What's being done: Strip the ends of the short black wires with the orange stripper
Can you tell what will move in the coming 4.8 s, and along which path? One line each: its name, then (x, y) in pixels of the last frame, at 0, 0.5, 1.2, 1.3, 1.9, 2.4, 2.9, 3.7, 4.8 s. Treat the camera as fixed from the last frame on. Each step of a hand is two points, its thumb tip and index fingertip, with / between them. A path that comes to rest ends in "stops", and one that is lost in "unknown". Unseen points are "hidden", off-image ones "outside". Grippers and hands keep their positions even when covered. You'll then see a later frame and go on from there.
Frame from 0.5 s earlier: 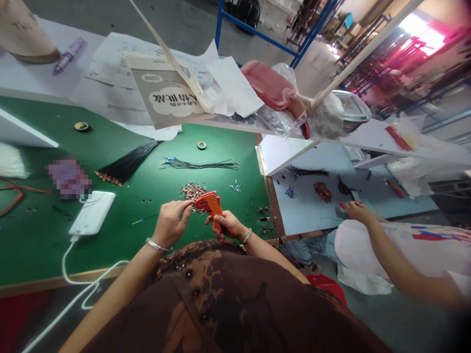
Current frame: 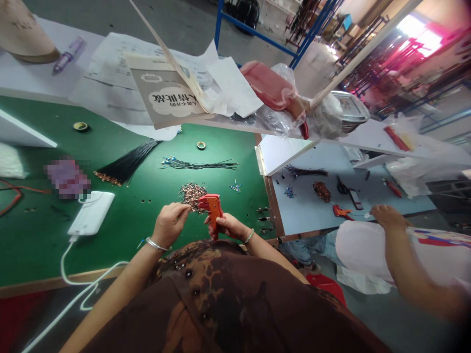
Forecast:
orange wire stripper: (213, 208) (214, 208) (211, 208) (211, 209) (212, 227) (211, 209) (212, 209) (212, 220) (217, 230)
short black wire with blue tip: (163, 222) (167, 220) (167, 220) (167, 220) (161, 215) (162, 217) (159, 218) (154, 217) (161, 242)
left hand: (189, 209)/(191, 210) (192, 211)/(193, 212) (192, 212)/(194, 212) (191, 212)/(193, 211) (188, 212)/(191, 210) (191, 210)/(193, 209) (191, 211)/(193, 209) (183, 210)/(185, 208) (183, 232)/(184, 233)
right hand: (219, 219)/(209, 223) (222, 220)/(207, 225) (214, 220)/(210, 227) (216, 219)/(207, 224) (214, 236)/(214, 227) (216, 221)/(202, 221) (216, 220)/(205, 225) (215, 229)/(216, 223) (206, 199)/(205, 205)

